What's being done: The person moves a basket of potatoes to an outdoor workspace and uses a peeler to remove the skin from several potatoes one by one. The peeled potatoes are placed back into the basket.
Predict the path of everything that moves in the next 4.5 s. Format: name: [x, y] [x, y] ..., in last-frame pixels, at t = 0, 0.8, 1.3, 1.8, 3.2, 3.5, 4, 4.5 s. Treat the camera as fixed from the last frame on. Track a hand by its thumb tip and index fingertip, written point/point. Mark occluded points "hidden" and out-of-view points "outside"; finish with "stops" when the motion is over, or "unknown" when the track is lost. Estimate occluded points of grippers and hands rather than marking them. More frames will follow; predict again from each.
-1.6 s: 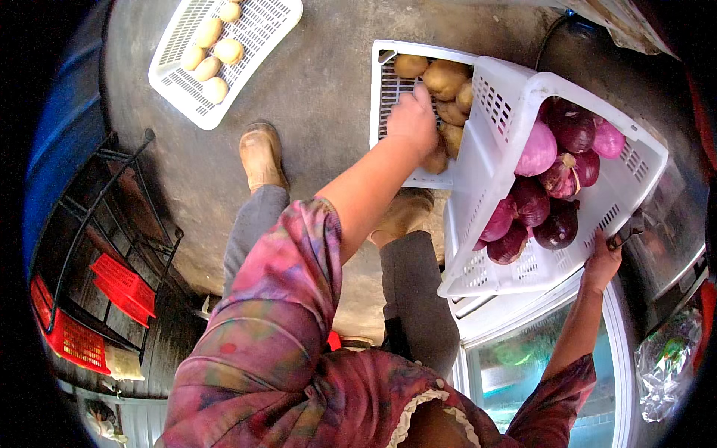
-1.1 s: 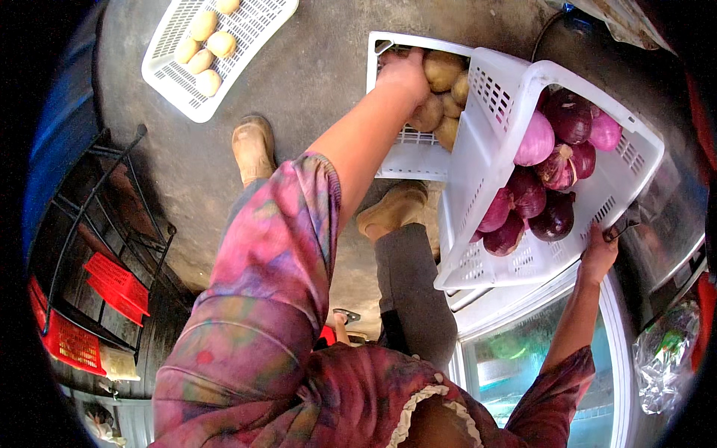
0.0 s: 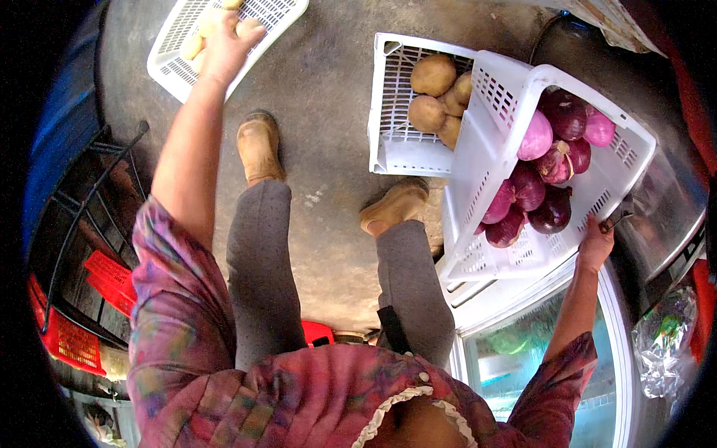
deep white basket of red onions: [544, 174] [466, 207] [329, 203] [362, 201] [360, 154] [355, 152] [369, 188] [368, 186]
metal peeler with brown handle: [614, 221] [557, 250] [436, 236] [433, 251] [385, 266] [391, 268] [401, 271] [402, 271]
small brown potato: [248, 28] outside stops
medium golden potato: hidden hidden [518, 177] [518, 177] [511, 167] [474, 124] outside [261, 16]
left hand: [260, 32]/[248, 20] [373, 236]/[380, 213] [257, 240]/[261, 219] [270, 200]/[276, 183] [506, 190]/[514, 177] [507, 179]/[516, 176] [310, 11]/outside [378, 9]/outside
right hand: [592, 214]/[597, 209] [532, 252]/[541, 248] [417, 247]/[430, 240] [411, 253]/[416, 255] [365, 264]/[361, 261] [369, 268]/[367, 263] [383, 269]/[382, 261] [383, 267]/[381, 259]

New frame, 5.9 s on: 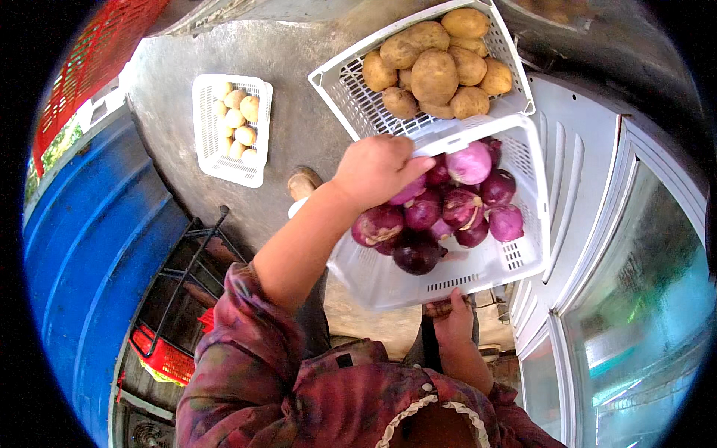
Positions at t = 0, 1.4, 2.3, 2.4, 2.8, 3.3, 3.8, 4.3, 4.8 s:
deep white basket of red onions: [437, 213] [442, 210] [454, 210] [454, 211] [453, 210] [450, 211] [443, 207] [441, 174] [464, 90]
metal peeler with brown handle: [462, 304] [478, 291] [484, 289] [485, 289] [483, 288] [484, 287] [480, 286] [537, 250] [575, 64]
large oblong golden potato: hidden hidden hidden hidden [378, 84] [286, 103] [235, 165] stops
large dusty brown potato: [434, 77] [391, 121] [381, 111] [381, 111] [381, 111] [381, 111] [381, 111] hidden hidden
left hand: [428, 163]/[401, 161] [387, 121]/[388, 97] [389, 122]/[378, 113] [386, 107]/[379, 96] [363, 98]/[343, 79] [267, 114]/[267, 104] [404, 170]/[390, 155] [348, 182]/[338, 178] [403, 161]/[399, 152]
right hand: [457, 289]/[453, 284] [468, 275]/[463, 267] [473, 273]/[467, 265] [474, 273]/[468, 265] [475, 273]/[469, 264] [474, 272]/[469, 264] [468, 273]/[466, 263] [503, 252]/[510, 238] [558, 89]/[569, 79]

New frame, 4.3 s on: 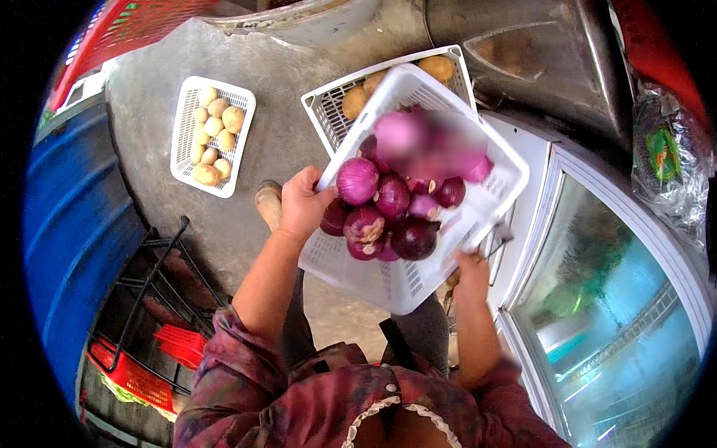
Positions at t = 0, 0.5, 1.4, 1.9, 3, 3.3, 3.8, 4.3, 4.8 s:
deep white basket of red onions: [409, 188] [429, 123] [445, 106] [445, 106] hidden hidden hidden hidden hidden
shallow white plastic basket: [212, 136] [212, 136] [212, 136] [212, 136] [53, 186] hidden hidden hidden hidden
metal peeler with brown handle: [485, 249] [519, 105] [357, 185] [257, 68] [91, 50] hidden hidden hidden hidden
left hand: [335, 191]/[327, 187] [377, 177]/[374, 170] [239, 261]/[240, 263] [209, 190]/[206, 183] [54, 256]/[50, 247] unknown
right hand: [457, 251]/[462, 241] [503, 125]/[513, 116] [359, 219]/[363, 202] [257, 89]/[263, 74] [90, 78]/[93, 69] unknown

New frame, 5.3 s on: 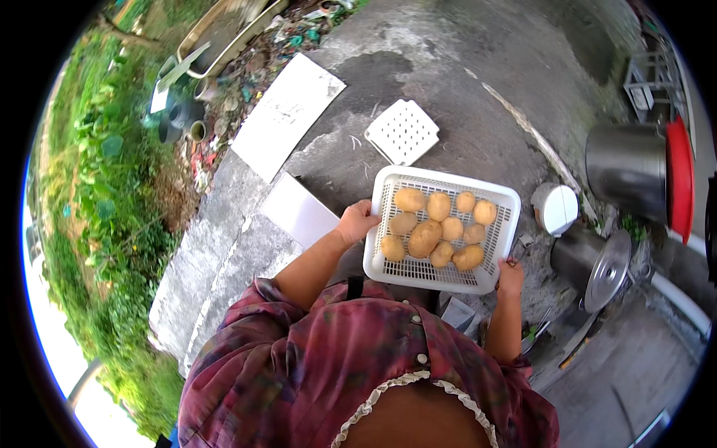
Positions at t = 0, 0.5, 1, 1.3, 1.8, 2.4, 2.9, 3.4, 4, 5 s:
shallow white plastic basket: [441, 230] [363, 162] [317, 185] [292, 217] [285, 223] [292, 224] [289, 223] [274, 215] hidden [289, 224]
metal peeler with brown handle: [512, 259] [447, 114] [339, 94] [279, 138] [253, 176] [249, 189] [247, 196] [244, 193] hidden [292, 196]
left hand: [378, 219]/[378, 216] [305, 200]/[305, 199] [306, 243]/[306, 240] [298, 268]/[299, 265] [311, 260]/[311, 258] [317, 253]/[317, 250] [313, 256]/[315, 253] [274, 232]/[244, 259] [320, 252]/[283, 256] [328, 235]/[319, 242]
right hand: [500, 259]/[505, 257] [438, 137]/[441, 130] [347, 116]/[348, 108] [294, 152]/[294, 144] [265, 179]/[264, 175] [262, 188]/[260, 186] [259, 192]/[260, 189] [254, 186]/[251, 180] [258, 189]/[255, 185] [295, 181]/[290, 186]

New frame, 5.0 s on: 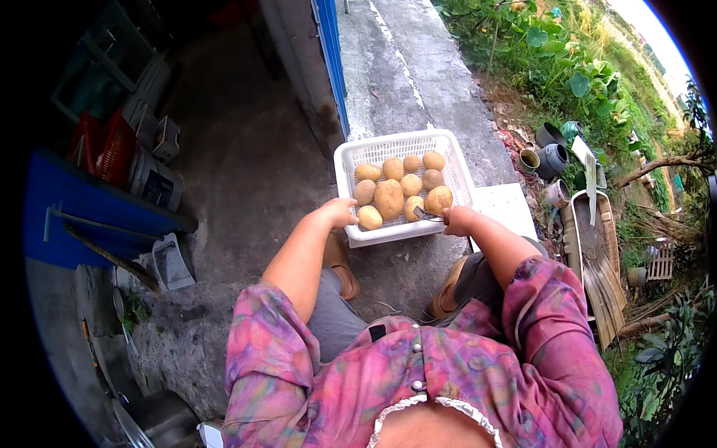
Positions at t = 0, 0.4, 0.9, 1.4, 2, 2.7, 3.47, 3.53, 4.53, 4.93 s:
metal peeler with brown handle: [431, 216] [430, 219] [459, 169] [466, 167] [437, 170] [432, 162] [425, 168] [429, 167] [415, 164] [408, 166]
oval tan potato: [364, 192] [364, 192] [367, 192] [379, 167] [402, 177] [396, 176] [400, 175] [401, 173] [398, 169] [390, 170]
left hand: [354, 223]/[354, 204] [355, 226]/[354, 221] [373, 189]/[371, 183] [384, 167]/[376, 157] [386, 161]/[404, 162] [385, 159]/[407, 167] [390, 160]/[403, 157] [390, 160]/[403, 158] [386, 150]/[403, 154] [373, 149]/[394, 152]
right hand: [446, 235]/[445, 224] [447, 240]/[447, 230] [462, 180]/[461, 185] [468, 173]/[466, 176] [438, 141]/[447, 157] [432, 139]/[443, 150] [415, 147]/[426, 158] [422, 146]/[433, 157] [411, 141]/[423, 153] [407, 146]/[423, 155]

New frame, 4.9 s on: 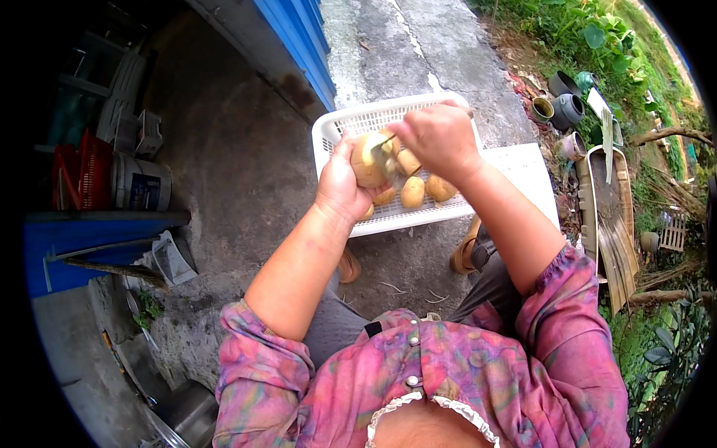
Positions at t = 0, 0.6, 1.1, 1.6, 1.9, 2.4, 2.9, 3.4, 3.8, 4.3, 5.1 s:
metal peeler with brown handle: [397, 152] [400, 150] [410, 146] [391, 161] [419, 132] [429, 129] [422, 133] [408, 143] [400, 149] [423, 133] [405, 139]
left hand: [347, 130]/[378, 129] [346, 126]/[381, 130] [351, 127]/[382, 131] [362, 133]/[385, 134] [359, 129]/[387, 136] [353, 131]/[387, 133] [354, 127]/[386, 133] stops
right hand: [393, 125]/[417, 133] [399, 117]/[419, 126] [404, 115]/[422, 124] [392, 129]/[417, 136] [416, 105]/[437, 117] [422, 104]/[439, 115] [415, 106]/[429, 118] [403, 112]/[425, 121] [395, 114]/[413, 123] [415, 108]/[429, 117] [403, 104]/[422, 116]

